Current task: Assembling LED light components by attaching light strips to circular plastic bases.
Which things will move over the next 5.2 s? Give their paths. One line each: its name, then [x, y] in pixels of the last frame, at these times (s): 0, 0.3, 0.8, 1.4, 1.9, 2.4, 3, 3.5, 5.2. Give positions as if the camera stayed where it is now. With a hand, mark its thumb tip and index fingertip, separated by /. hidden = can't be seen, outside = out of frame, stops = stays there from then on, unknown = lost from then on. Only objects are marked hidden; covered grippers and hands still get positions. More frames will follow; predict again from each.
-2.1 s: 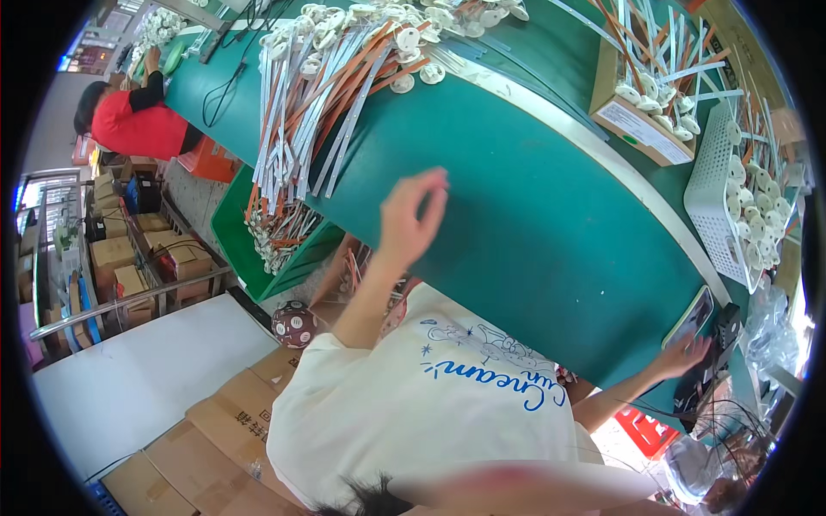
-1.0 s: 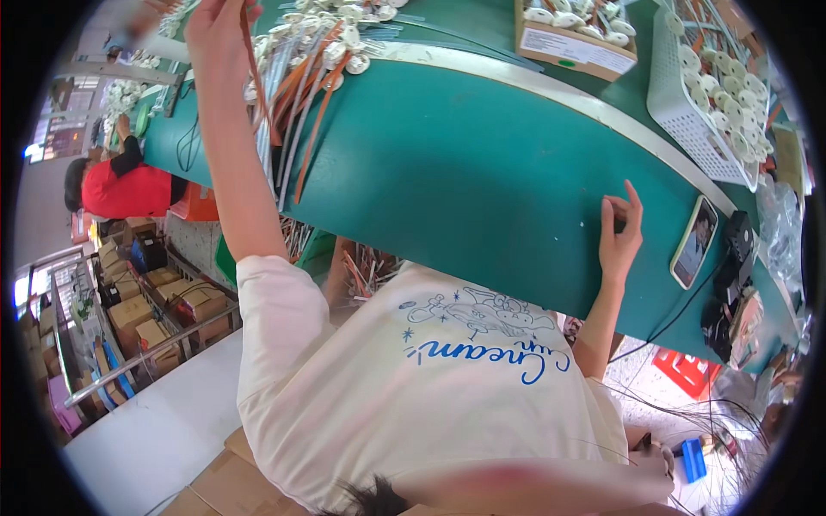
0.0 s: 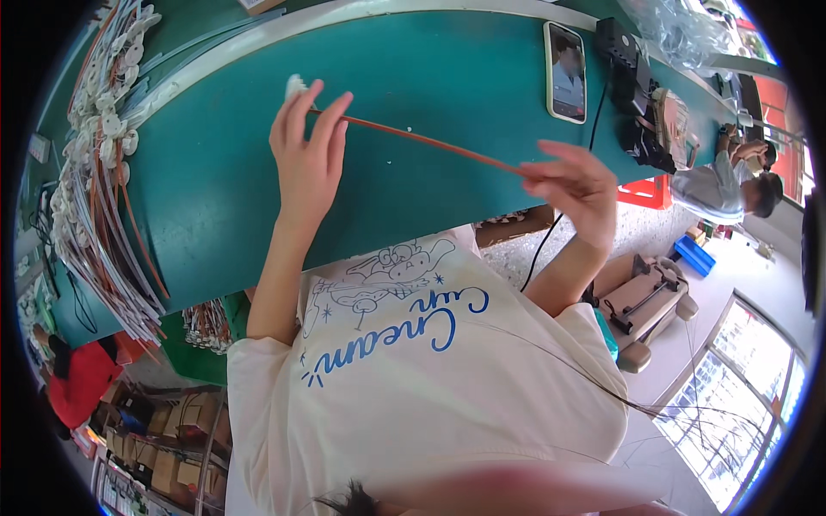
LED strip with round white base: [419, 138] [461, 103] [486, 83] [477, 34] [462, 32] [480, 43] [482, 46] [486, 55] [495, 38]
left hand: [340, 125]/[339, 94] [381, 109]/[389, 96] [391, 86]/[400, 72] [373, 78]/[379, 40] [379, 85]/[373, 61] [386, 94]/[376, 72] [382, 98]/[373, 71] [382, 92]/[364, 77] [377, 74]/[376, 56]
right hand: [534, 187]/[535, 152] [548, 126]/[552, 99] [460, 82]/[452, 73] [434, 46]/[428, 33] [420, 53]/[410, 46] [426, 52]/[408, 43] [429, 46]/[413, 45] [422, 57]/[420, 44] [424, 52]/[425, 29]

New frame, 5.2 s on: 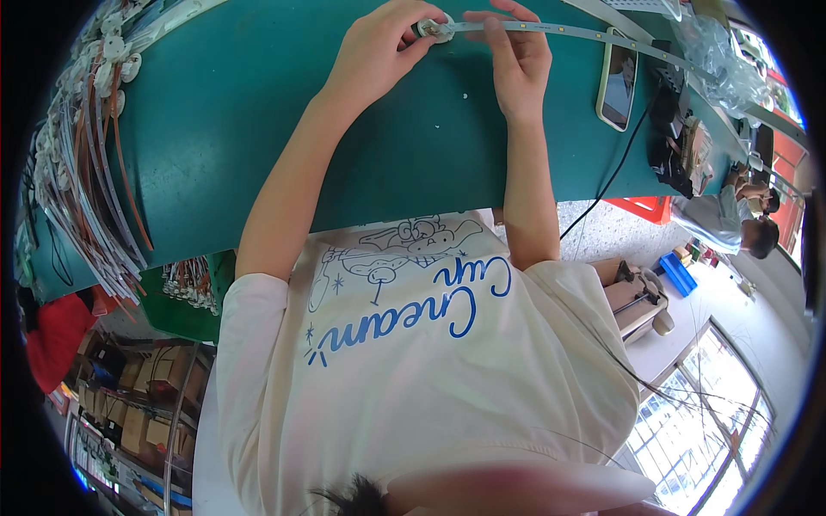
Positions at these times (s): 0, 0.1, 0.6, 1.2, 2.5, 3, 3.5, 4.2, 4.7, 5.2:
LED strip with round white base: [568, 30] [563, 26] [573, 35] [579, 50] [571, 31] [569, 12] [472, 4] outside outside outside
left hand: [434, 32]/[439, 13] [432, 33]/[436, 16] [435, 34]/[433, 26] [440, 34]/[434, 25] [438, 34]/outside [436, 33]/outside [438, 32]/[436, 6] [451, 31]/outside stops
right hand: [489, 22]/outside [492, 24]/outside [487, 18]/outside [490, 32]/[490, 13] [481, 20]/[481, 19] [474, 13]/[482, 12] [461, 8]/[471, 5] [466, 11]/[478, 9] [467, 12]/[478, 9] [473, 11]/[484, 10]

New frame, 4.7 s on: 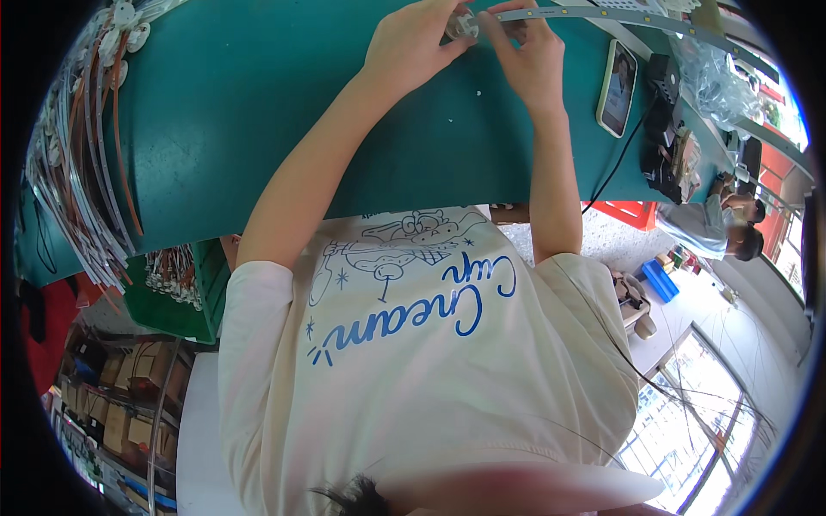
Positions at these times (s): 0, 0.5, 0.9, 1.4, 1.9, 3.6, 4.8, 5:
LED strip with round white base: [587, 12] [585, 10] outside outside [541, 1] [562, 2] stops
right hand: [488, 15]/[497, 13] [493, 14]/[502, 14] [493, 15]/[504, 14] [485, 12]/[499, 12] [484, 12]/[496, 12] [483, 42]/[488, 28] [418, 3]/outside [415, 5]/outside

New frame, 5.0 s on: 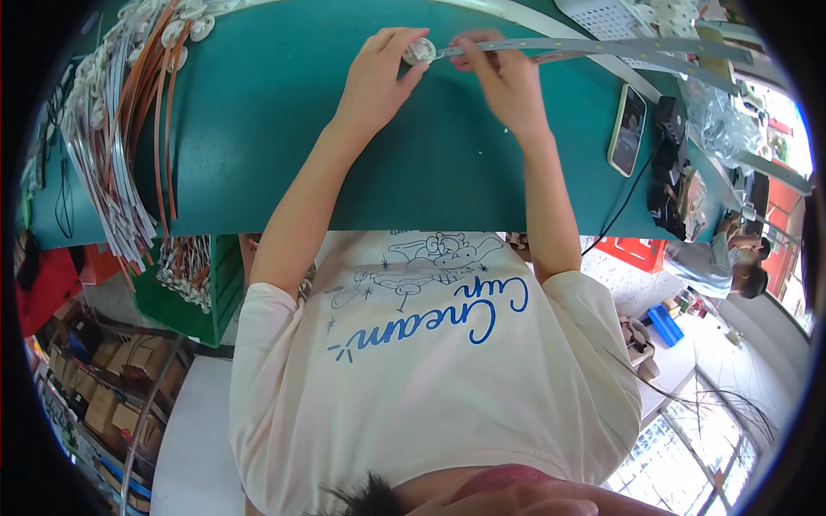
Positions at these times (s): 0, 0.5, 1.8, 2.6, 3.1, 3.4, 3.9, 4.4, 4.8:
LED strip with round white base: [555, 44] [551, 32] [565, 71] [560, 40] [559, 33] [558, 23] [467, 42] [475, 45] [574, 62]
left hand: [425, 67]/[426, 34] [435, 63]/[430, 39] [451, 85]/[439, 58] stops
right hand: [460, 50]/[459, 44] [475, 31]/[468, 27] [478, 66]/[480, 52] [456, 58]/[469, 55] [458, 58]/[472, 57] [453, 57]/[465, 58] [449, 51]/[460, 45] [453, 55]/[467, 51] [454, 67]/[465, 67]

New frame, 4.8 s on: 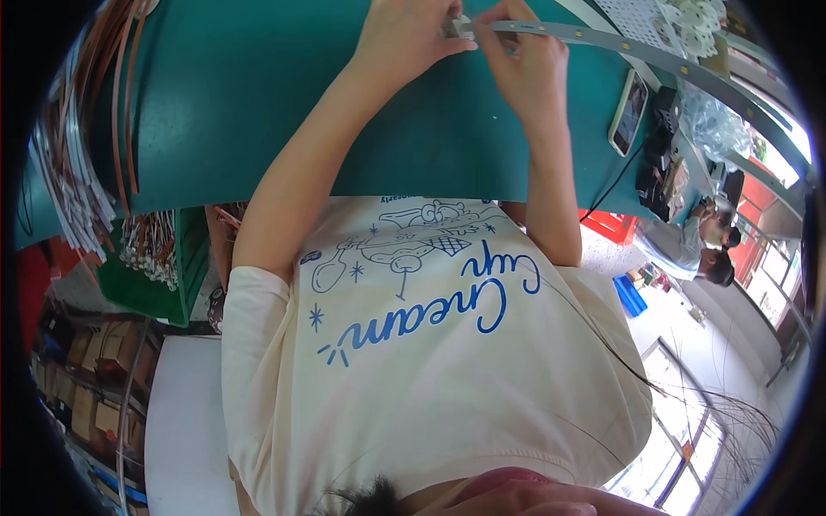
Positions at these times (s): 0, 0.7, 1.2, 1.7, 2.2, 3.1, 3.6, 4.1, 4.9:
LED strip with round white base: [607, 41] [469, 12] [460, 17] [468, 15] [495, 11] [531, 12] [601, 15] [582, 35] outside
left hand: [467, 36]/[452, 12] [454, 37]/[447, 10] [462, 31]/[443, 7] [471, 33]/[448, 9] [469, 37]/[452, 11] [469, 34]/[450, 12] [468, 32]/[452, 13] [461, 32]/outside [478, 53]/[483, 37]
right hand: [480, 21]/[492, 23] [471, 6]/[483, 6] outside [476, 3]/[488, 2] [488, 11]/[495, 10] [481, 14]/[491, 18] [477, 21]/[483, 18] [477, 41]/[489, 30] [530, 46]/[552, 31]

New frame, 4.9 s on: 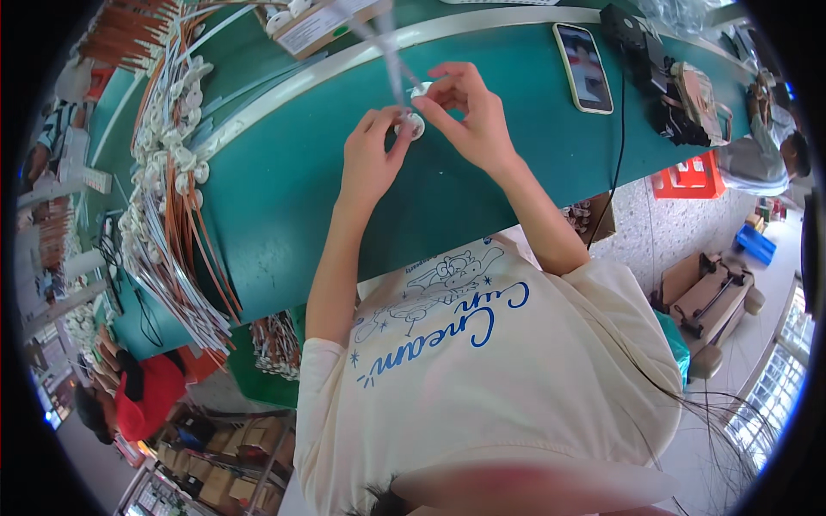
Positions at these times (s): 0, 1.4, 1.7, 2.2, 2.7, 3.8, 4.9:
LED strip with round white base: [400, 62] [262, 104] [198, 125] [201, 113] [165, 93] [145, 105] [259, 41]
LED strip with round white base: [391, 64] [236, 131] [182, 150] [187, 127] [159, 106] [194, 103] [240, 51]
left hand: [410, 131]/[403, 118] [299, 117]/[307, 107] [235, 116]/[237, 106] [248, 115]/[252, 113] [207, 80]/[213, 76] [190, 77]/[207, 77] [308, 66]/[322, 65]
right hand: [420, 105]/[430, 76] [378, 126]/[367, 110] [379, 127]/[368, 110] [385, 127]/[377, 111] stops

